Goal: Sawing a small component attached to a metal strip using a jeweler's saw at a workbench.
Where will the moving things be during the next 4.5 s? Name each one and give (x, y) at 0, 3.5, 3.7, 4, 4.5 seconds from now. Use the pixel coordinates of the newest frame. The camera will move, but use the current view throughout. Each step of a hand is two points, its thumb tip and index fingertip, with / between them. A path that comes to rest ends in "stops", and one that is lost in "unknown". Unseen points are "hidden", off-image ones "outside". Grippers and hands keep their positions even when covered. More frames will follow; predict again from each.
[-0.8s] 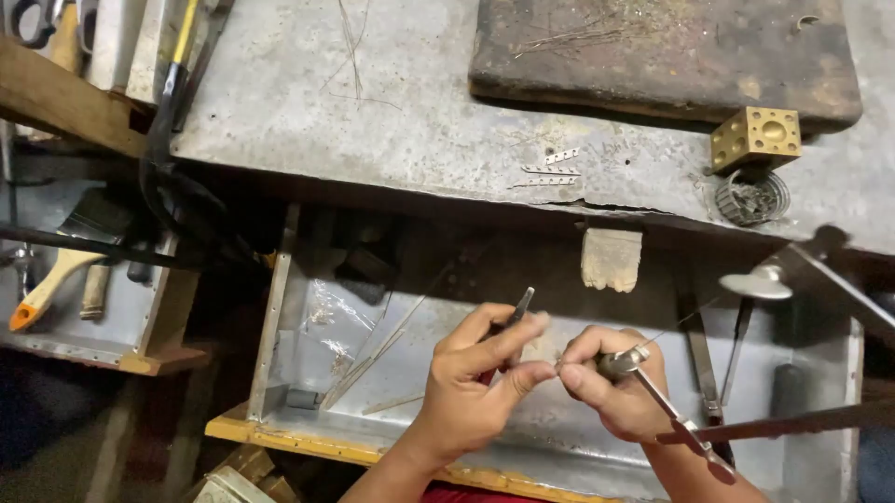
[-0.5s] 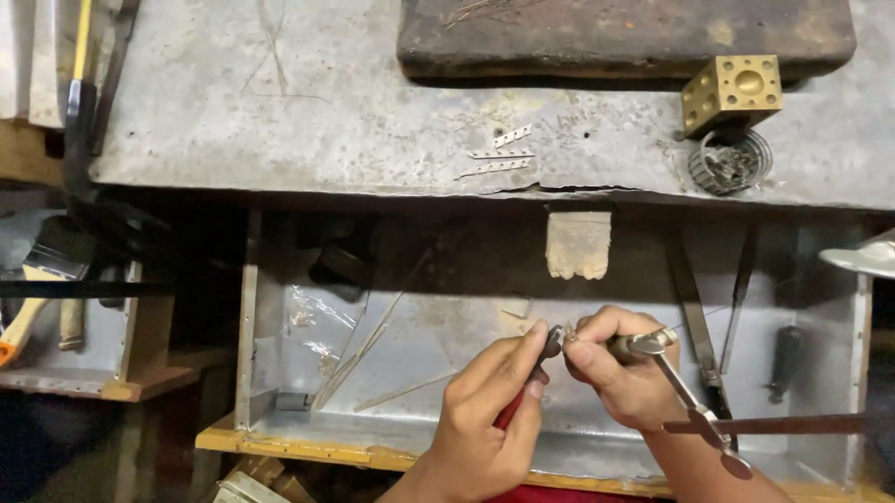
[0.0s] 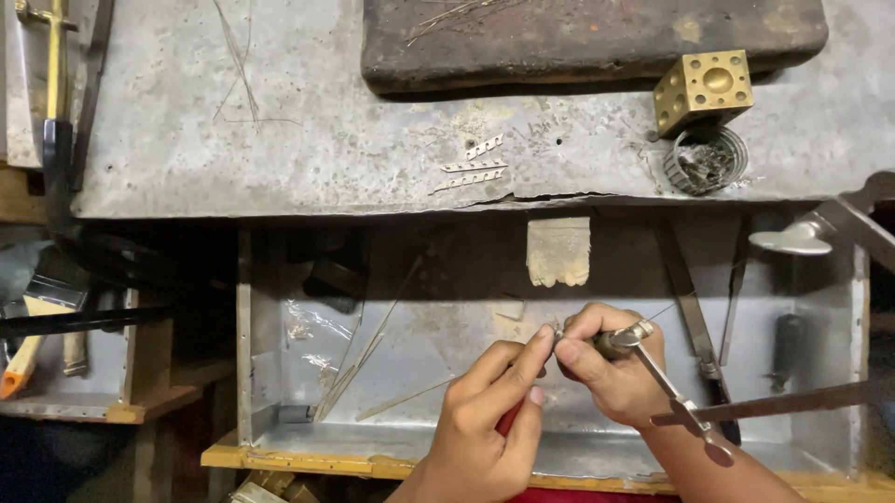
jeweler's saw: (783, 391) (675, 335) (674, 362) (677, 368) (690, 370)
red-handled pliers: (523, 388) (523, 351) (518, 357) stops
small metal strip with attached component: (557, 333) (550, 284) stops
left hand: (533, 386)/(547, 331) (533, 359)/(552, 291) (532, 354)/(550, 288) stops
right hand: (560, 344)/(570, 357) (599, 280)/(574, 272) (551, 294)/(580, 307) (594, 284)/(587, 279) (612, 273)/(590, 272)

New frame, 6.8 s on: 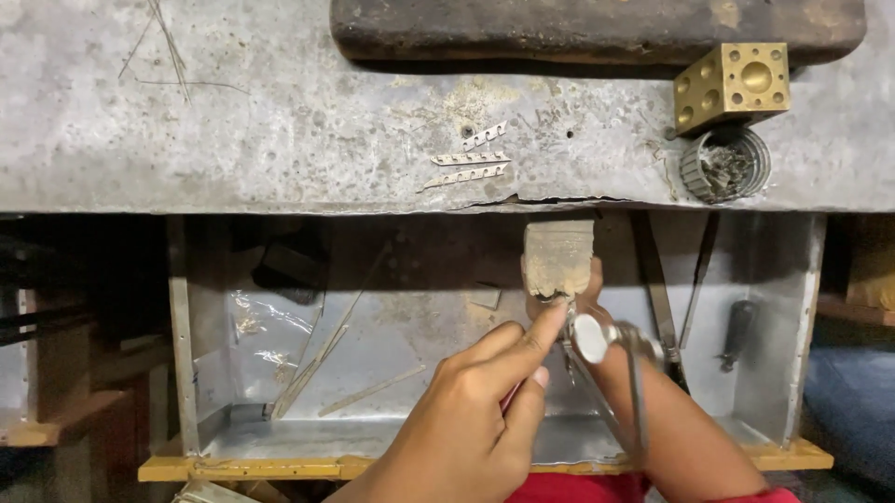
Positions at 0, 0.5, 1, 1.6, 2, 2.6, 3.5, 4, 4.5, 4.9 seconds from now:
jeweler's saw: (633, 380) (608, 334) (641, 373) (606, 346) (626, 366) (615, 333) (662, 336) (649, 357) (654, 388) (651, 380)
red-handled pliers: (520, 381) (520, 379) (515, 373) (510, 373) (506, 375) (503, 375) (518, 382) (507, 384) (511, 374) (514, 375)
left hand: (538, 375)/(562, 301) (533, 381)/(566, 309) (528, 375)/(570, 307) (527, 373)/(568, 310) (522, 372)/(564, 311) (516, 376)/(564, 313) (533, 372)/(564, 299) (525, 373)/(567, 304) (528, 369)/(571, 302) (536, 368)/(576, 300)
right hand: (570, 290)/(552, 266) (533, 269)/(550, 277) (593, 255)/(572, 251) (546, 265)/(559, 273) (538, 271)/(554, 277) (536, 267)/(561, 274) (600, 280)/(542, 258) (541, 283)/(544, 276) (553, 265)/(550, 268) (542, 275)/(556, 286)

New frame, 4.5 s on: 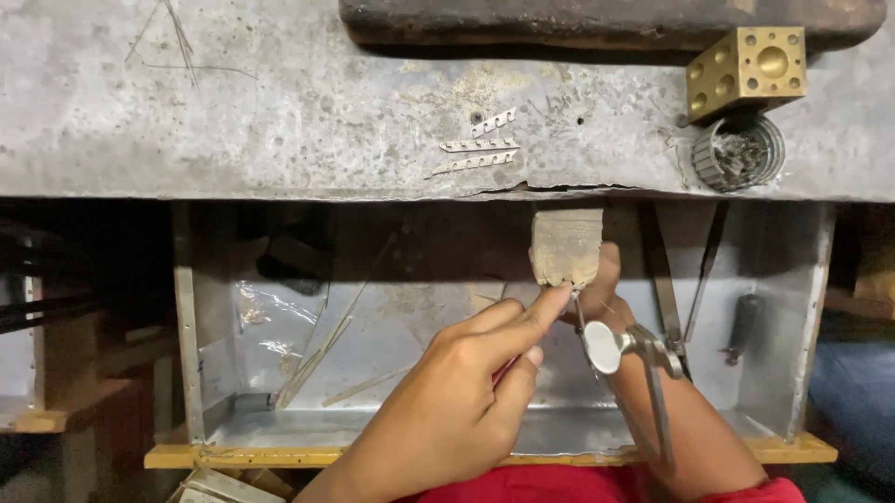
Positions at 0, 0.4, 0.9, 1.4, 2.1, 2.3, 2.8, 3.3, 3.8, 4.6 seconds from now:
jeweler's saw: (653, 381) (651, 373) (603, 336) (619, 362) (591, 341) (600, 338) (590, 326) (591, 330) (633, 329) (652, 345)
red-handled pliers: (510, 362) (514, 363) (515, 364) (512, 363) (512, 363) (514, 363) (513, 363) (510, 366) (533, 365) (540, 357)
left hand: (527, 357)/(571, 291) (535, 356)/(576, 290) (535, 356)/(571, 296) (531, 358)/(577, 291) (531, 357)/(571, 297) (533, 358)/(575, 297) (531, 360)/(567, 303) (531, 361)/(567, 299) (545, 378)/(550, 310) (551, 363)/(557, 299)
right hand: (554, 258)/(551, 261) (543, 268)/(557, 279) (549, 257)/(553, 262) (557, 264)/(560, 268) (570, 264)/(567, 266) (572, 264)/(568, 266) (579, 266)/(570, 267) (587, 264)/(572, 264) (587, 267)/(540, 254) (548, 265)/(573, 290)

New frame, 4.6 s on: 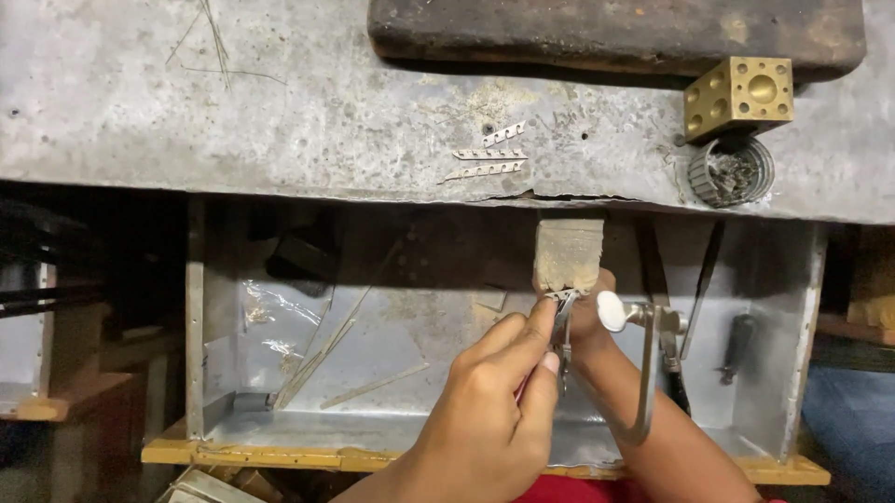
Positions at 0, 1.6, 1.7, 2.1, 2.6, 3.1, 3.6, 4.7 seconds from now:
jeweler's saw: (649, 355) (644, 351) (671, 373) (642, 354) (619, 339) (600, 328) (633, 341) (723, 429)
red-handled pliers: (541, 355) (541, 363) (540, 363) (543, 364) (545, 362) (547, 367) (548, 364) (518, 372)
small metal strip with attached component: (564, 295) (565, 300) (565, 298) (568, 299) (563, 297) (562, 298) (568, 299) (552, 313)
left hand: (552, 360)/(559, 299) (551, 364)/(564, 304) (550, 363)/(563, 303) (553, 363)/(566, 302) (556, 366)/(567, 305) (558, 368)/(565, 302) (559, 370)/(562, 306) (532, 374)/(535, 312)
right hand: (549, 273)/(573, 298) (582, 269)/(552, 265) (536, 269)/(561, 287) (587, 261)/(579, 272) (530, 288)/(556, 302) (531, 295)/(560, 310) (539, 299)/(554, 311) (551, 329)/(551, 300)

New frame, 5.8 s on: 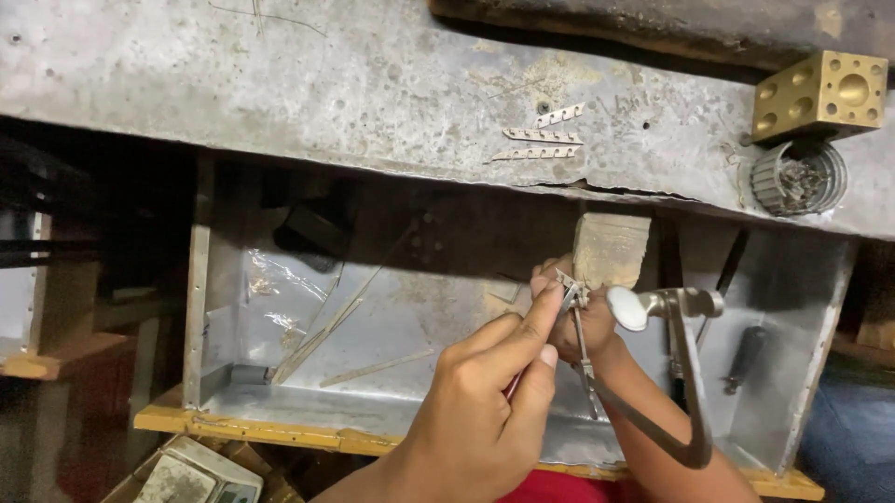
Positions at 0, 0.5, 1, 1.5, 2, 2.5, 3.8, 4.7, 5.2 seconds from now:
jeweler's saw: (684, 361) (678, 358) (623, 359) (648, 393) (613, 358) (595, 343) outside (658, 336) (816, 250)
red-handled pliers: (534, 352) (521, 353) (517, 346) (522, 351) (520, 354) (520, 355) (531, 339) stops
left hand: (544, 356)/(560, 285) (538, 348)/(565, 284) (530, 344)/(569, 286) (534, 348)/(566, 280) (537, 348)/(564, 281) (541, 349)/(568, 280) (546, 346)/(568, 275) (538, 342)/(563, 277) (539, 343)/(564, 277)
right hand: (536, 282)/(549, 289) (537, 290)/(539, 285) (527, 277)/(553, 293) (533, 273)/(561, 294) (529, 271)/(565, 292) (514, 293)/(532, 301) (650, 281)/(645, 326) (529, 278)/(561, 300) (584, 322)/(594, 351)

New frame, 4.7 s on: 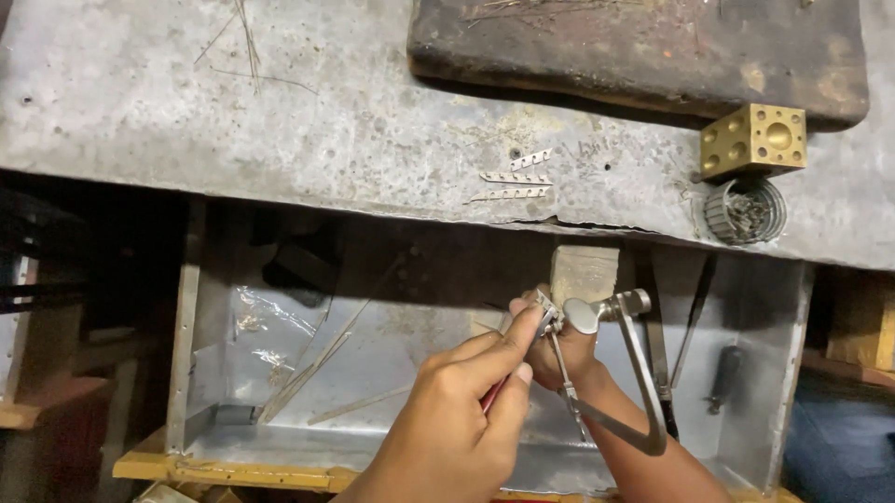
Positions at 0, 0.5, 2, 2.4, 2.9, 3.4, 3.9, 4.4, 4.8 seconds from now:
jeweler's saw: (638, 359) (769, 275) (643, 371) (648, 370) (608, 377) (643, 409) (593, 363) (596, 371) (600, 378)
right hand: (514, 306)/(545, 327) (565, 349)/(577, 377) (516, 308)/(540, 325) (517, 308)/(541, 325) (516, 306)/(543, 326) (517, 293)/(541, 323) (508, 297)/(538, 325) (503, 301)/(540, 331) (513, 297)/(535, 322)

